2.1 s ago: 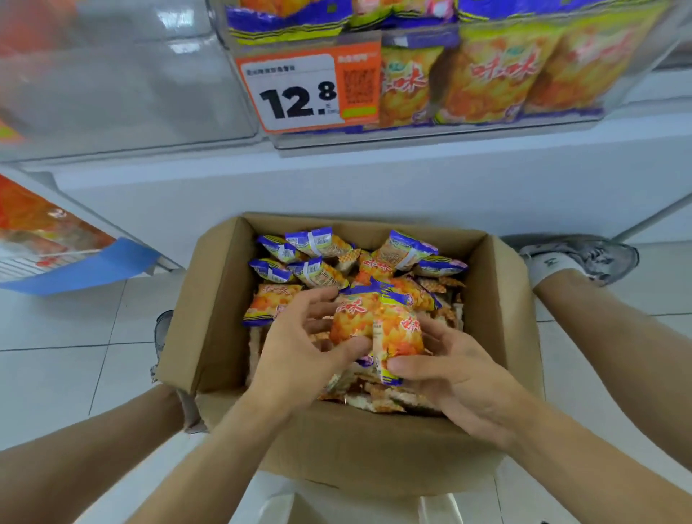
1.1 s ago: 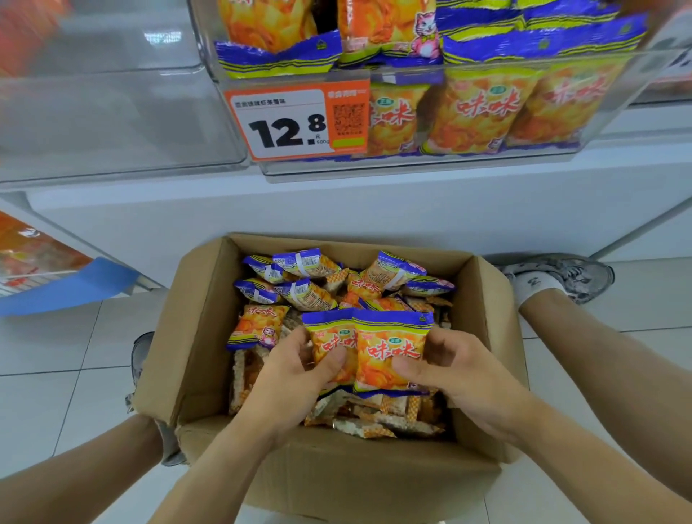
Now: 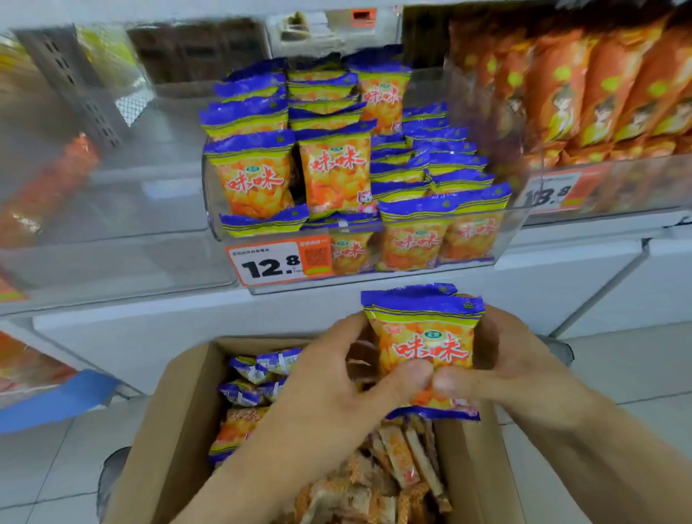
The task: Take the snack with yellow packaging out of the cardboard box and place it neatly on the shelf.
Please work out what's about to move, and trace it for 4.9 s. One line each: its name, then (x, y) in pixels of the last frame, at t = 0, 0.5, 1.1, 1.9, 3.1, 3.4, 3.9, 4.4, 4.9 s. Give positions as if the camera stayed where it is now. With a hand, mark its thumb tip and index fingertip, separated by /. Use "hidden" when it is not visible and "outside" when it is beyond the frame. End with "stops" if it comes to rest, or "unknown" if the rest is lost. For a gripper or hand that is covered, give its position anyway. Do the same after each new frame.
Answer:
yellow snack packet with blue edges: (402, 292) (433, 54) (392, 70) (382, 83) hidden hidden hidden hidden hidden
yellow snack packet with blue edges: (427, 354) (434, 128) (403, 123) (391, 137) (393, 112) stops
yellow snack packet with blue edges: (342, 380) (342, 380) (342, 380) (342, 380) (342, 380) (344, 385) (351, 439) (367, 426) (357, 409)
yellow snack packet with blue edges: (369, 403) (369, 403) (369, 403) (369, 403) (366, 418) (407, 419) (397, 442) (412, 428) (395, 413)
left hand: (428, 362)/(411, 320) (353, 188)/(333, 132) (344, 188)/(324, 145) (342, 188)/(322, 146) (330, 404)/(329, 389) (358, 396)/(331, 380) (357, 456)/(325, 432) (374, 424)/(358, 405) (404, 430)/(354, 380)
right hand: (428, 387)/(411, 321) (422, 134)/(460, 81) (399, 129)/(411, 90) (391, 114)/(402, 50) (364, 422)/(371, 390) (413, 439)/(402, 395) (394, 470)/(395, 395) (414, 462)/(406, 390) (397, 444)/(395, 371)

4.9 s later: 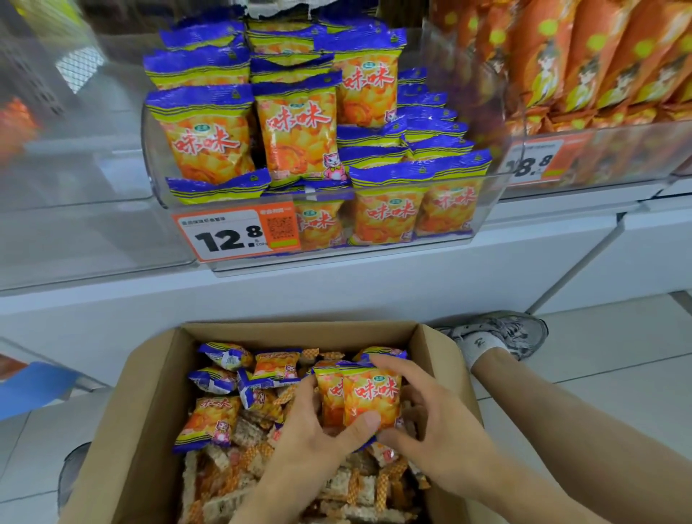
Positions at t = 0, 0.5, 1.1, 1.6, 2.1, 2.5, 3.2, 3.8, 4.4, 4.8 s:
yellow snack packet with blue edges: (331, 395) (376, 352) (421, 181) (377, 17) (374, 37) (371, 48) (371, 58) (371, 58) (371, 58) hidden
yellow snack packet with blue edges: (371, 398) (376, 400) (447, 265) (386, 98) (387, 118) (375, 125) (373, 137) (381, 135) stops
yellow snack packet with blue edges: (329, 342) (329, 342) (329, 342) (329, 342) (329, 342) (329, 342) (329, 342) (329, 342) (329, 342) (298, 380)
left hand: (379, 415)/(329, 365) (394, 434)/(359, 368) (462, 304)/(408, 189) (301, 147)/(288, 102) (296, 145)/(276, 92) (294, 143)/(277, 100) (303, 146)/(272, 97) (304, 141)/(272, 79) (289, 384)/(288, 361) (269, 413)/(260, 374)
right hand: (374, 430)/(371, 354) (390, 409)/(390, 330) (468, 277)/(448, 219) (385, 86)/(387, 34) (395, 99)/(384, 52) (374, 97)/(380, 46) (369, 119)/(381, 50) (369, 124)/(386, 45) (356, 375)/(355, 351) (336, 400)/(334, 351)

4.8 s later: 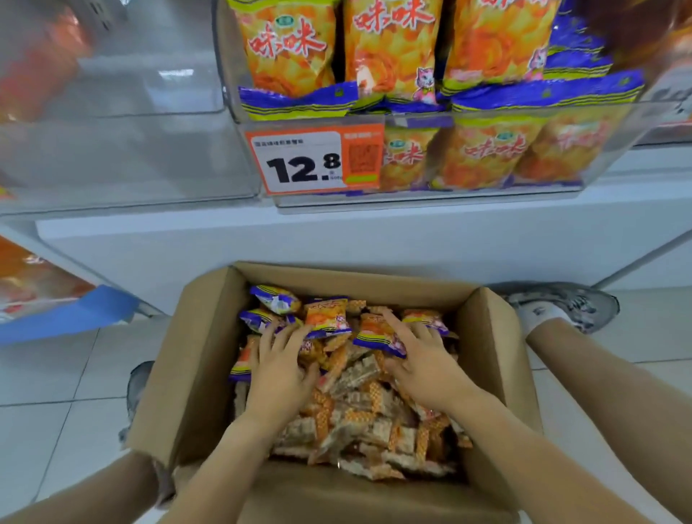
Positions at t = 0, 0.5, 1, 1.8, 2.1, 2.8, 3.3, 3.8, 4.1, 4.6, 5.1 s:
yellow snack packet with blue edges: (327, 317) (326, 326) (346, 371) (357, 411) (362, 403) (417, 393) (509, 412) outside outside outside outside
yellow snack packet with blue edges: (378, 333) (375, 339) (389, 339) (403, 409) (427, 403) (436, 393) (459, 408) (619, 312) hidden outside outside
left hand: (316, 358)/(308, 320) (325, 345)/(320, 343) (333, 390)/(334, 385) (369, 395)/(352, 370) (379, 374)/(358, 356) (440, 382)/(411, 349) (468, 400)/(455, 359) (611, 255)/(566, 212) (514, 135)/(493, 102) (586, 41)/(494, 108) outside
right hand: (384, 354)/(386, 306) (379, 369)/(382, 356) (389, 353)/(407, 335) (397, 433)/(417, 402) (434, 414)/(437, 388) (449, 389)/(443, 374) (468, 431)/(449, 353) (590, 353)/(574, 255) outside outside outside

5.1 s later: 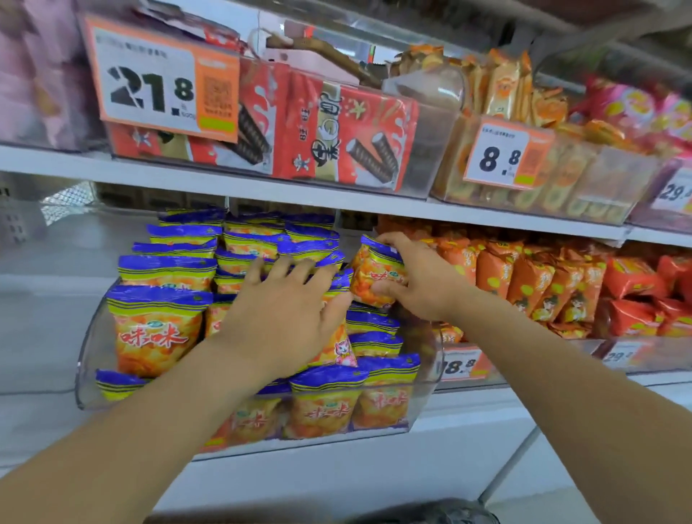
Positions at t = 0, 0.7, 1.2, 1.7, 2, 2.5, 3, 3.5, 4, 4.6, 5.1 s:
yellow snack packet with blue edges: (377, 273) (359, 251) stops
left hand: (343, 296)/(325, 276) (340, 302)/(324, 282) (339, 303)/(323, 284) (342, 298)/(329, 263) (315, 375)/(309, 348) outside outside outside outside outside outside
right hand: (373, 285)/(379, 237) (354, 260)/(349, 226) (356, 258)/(360, 240) (374, 264)/(366, 241) (367, 386)/(357, 386) outside outside outside outside outside outside

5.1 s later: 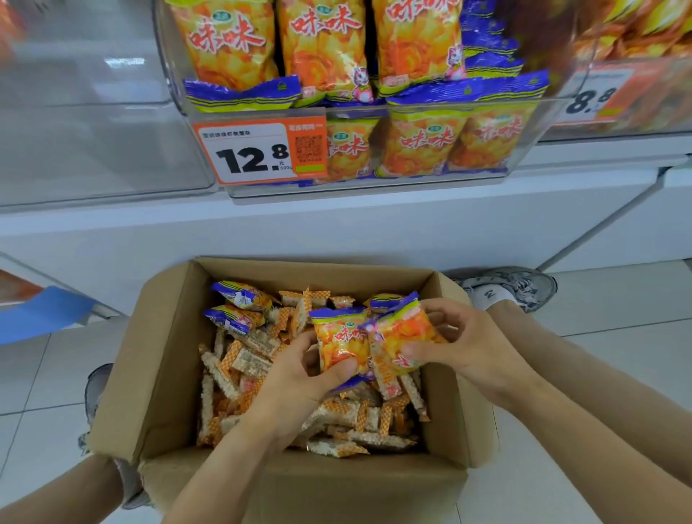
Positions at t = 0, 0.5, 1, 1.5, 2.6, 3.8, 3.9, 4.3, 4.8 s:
yellow snack packet with blue edges: (343, 341) (344, 342) (334, 350) (349, 342) (440, 221) outside outside outside outside
yellow snack packet with blue edges: (402, 333) (389, 371) (372, 366) (381, 372) (449, 278) outside outside outside outside
left hand: (357, 363)/(343, 336) (370, 366)/(353, 336) (367, 393)/(356, 340) (383, 401)/(372, 344) (434, 298)/(416, 208) (437, 34)/outside (437, 35)/(396, 1) stops
right hand: (403, 352)/(405, 314) (395, 389)/(412, 324) (375, 372)/(381, 332) (397, 385)/(390, 337) (439, 342)/(461, 227) outside outside outside outside

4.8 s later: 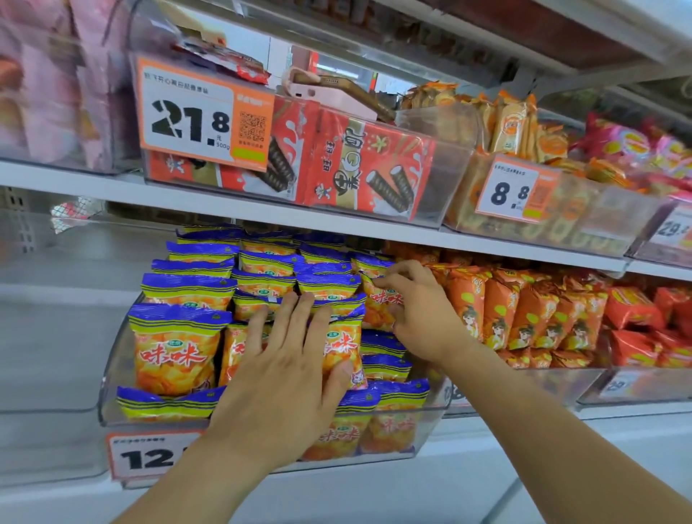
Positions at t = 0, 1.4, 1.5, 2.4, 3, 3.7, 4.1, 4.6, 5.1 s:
yellow snack packet with blue edges: (379, 296) (378, 348) stops
left hand: (344, 357)/(316, 322) outside outside outside outside outside outside outside outside
right hand: (396, 308)/(375, 280) outside outside outside outside outside outside outside outside

